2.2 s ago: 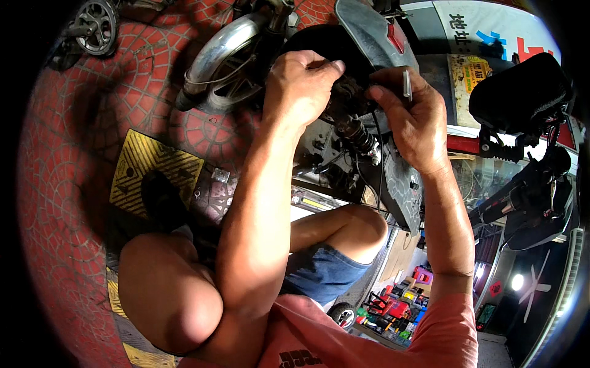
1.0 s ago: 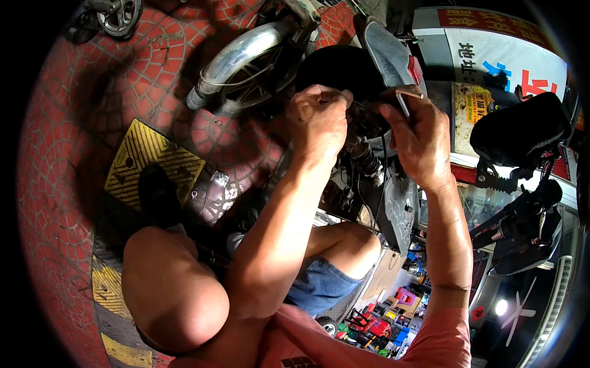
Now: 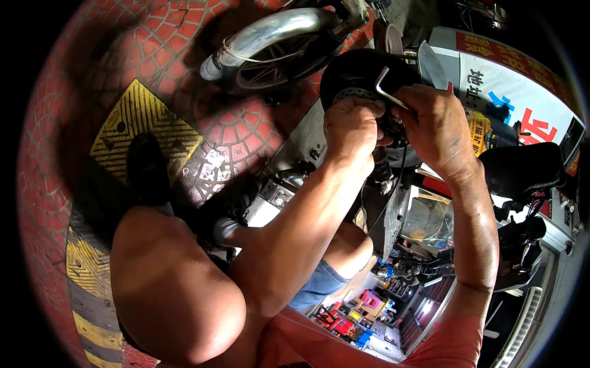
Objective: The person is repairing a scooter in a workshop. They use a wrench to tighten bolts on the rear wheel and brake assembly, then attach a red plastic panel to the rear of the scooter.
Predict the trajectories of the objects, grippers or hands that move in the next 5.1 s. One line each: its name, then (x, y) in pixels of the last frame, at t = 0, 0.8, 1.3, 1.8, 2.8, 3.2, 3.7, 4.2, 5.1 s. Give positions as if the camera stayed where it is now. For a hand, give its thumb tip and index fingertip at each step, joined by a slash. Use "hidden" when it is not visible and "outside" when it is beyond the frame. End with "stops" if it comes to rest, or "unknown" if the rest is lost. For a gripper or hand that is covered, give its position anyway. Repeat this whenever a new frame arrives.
silver L-shaped hex key: (395, 100) (378, 102) (376, 84) (377, 89) (378, 84) (380, 84) (383, 79) (388, 86) hidden
right hand: (404, 109)/(402, 102) (405, 107)/(397, 102) (397, 100)/(394, 95) (397, 97)/(392, 91) (395, 98)/(392, 90) (390, 97)/(391, 92) (390, 98)/(389, 92) (400, 102)/(397, 96) (404, 39)/(405, 26)

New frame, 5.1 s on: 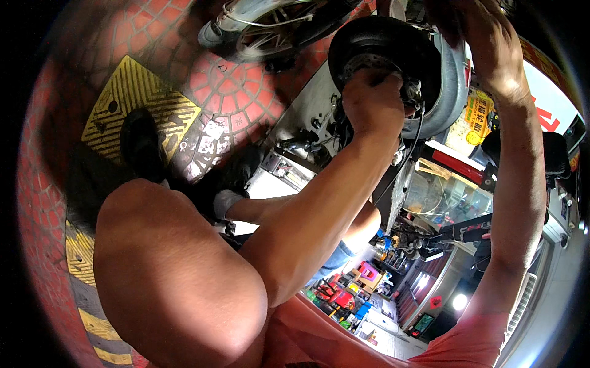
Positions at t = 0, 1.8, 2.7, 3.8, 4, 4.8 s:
silver L-shaped hex key: hidden (402, 41) (399, 38) (401, 74) (407, 69) (408, 62)
right hand: (425, 6)/outside (398, 10)/(400, 13) (399, 12)/(399, 12) (410, 83)/(412, 76) (415, 81)/(409, 75) (415, 70)/(417, 78)

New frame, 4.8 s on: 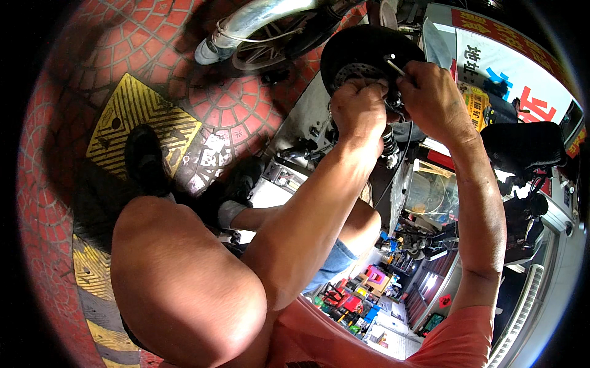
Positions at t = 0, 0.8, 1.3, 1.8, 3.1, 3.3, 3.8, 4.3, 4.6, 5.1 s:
silver L-shaped hex key: (398, 70) (397, 73) (398, 67) (440, 37) (387, 67) (389, 69) (385, 68) (393, 71) stops
right hand: (405, 77)/(407, 84) (402, 77)/(407, 86) (403, 78)/(407, 84) (435, 6)/(428, 34) (399, 81)/(404, 82) (403, 88)/(404, 84) (398, 86)/(397, 81) (405, 87)/(404, 85) (404, 84)/(403, 80) (402, 84)/(403, 80)

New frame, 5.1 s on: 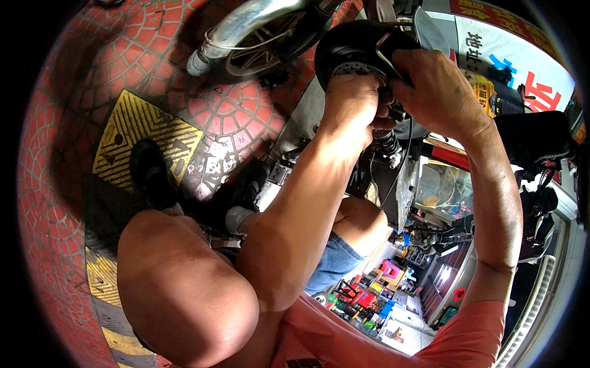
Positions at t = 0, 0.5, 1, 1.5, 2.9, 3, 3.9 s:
silver L-shaped hex key: (389, 63) (394, 65) (418, 54) (417, 55) (409, 49) stops
right hand: (399, 81)/(400, 77) (399, 78)/(403, 78) (423, 11)/(411, 22) (429, 19)/(415, 27) (408, 17)/(400, 32) (404, 19)/(399, 30) (402, 26)/(398, 36)

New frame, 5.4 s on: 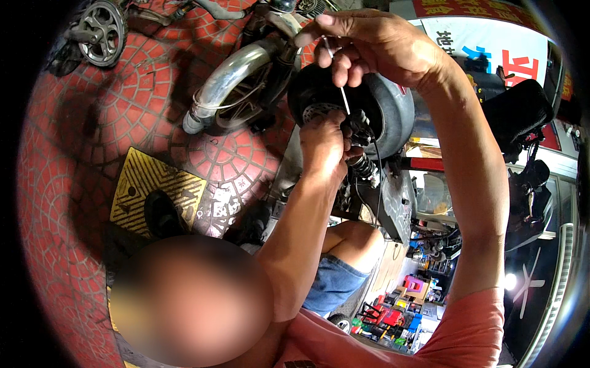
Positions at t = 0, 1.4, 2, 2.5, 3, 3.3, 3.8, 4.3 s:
silver L-shaped hex key: (336, 74) (322, 73) (307, 83) (306, 78) (292, 77) (315, 72) (276, 49) (293, 136)
left hand: (340, 111)/(341, 116) (256, 9)/(277, 13) (292, 8)/(289, 27) (294, 17)/(311, 41) (272, 25)/(279, 40) (303, 25)/(303, 41) outside/(289, 15) (325, 94)/(318, 111)
right hand: (327, 14)/(310, 42) (380, 161)/(382, 137) (402, 181)/(395, 177) (401, 182)/(394, 180) stops

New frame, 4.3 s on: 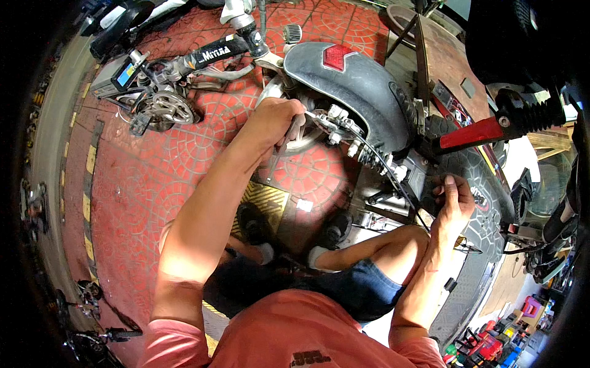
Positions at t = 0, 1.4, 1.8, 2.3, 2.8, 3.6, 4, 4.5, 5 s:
silver L-shaped hex key: (281, 147) (280, 140) (285, 136) (281, 136) (273, 144) (270, 139) (277, 141) (271, 140) (273, 147)
left hand: (301, 105)/(299, 122) (289, 141)/(295, 139) (298, 127)/(294, 123) (296, 107)/(296, 116) (299, 111)/(299, 125) (298, 104)/(298, 119) (302, 106)/(300, 122) (304, 101)/(299, 122) (302, 103)/(291, 125)

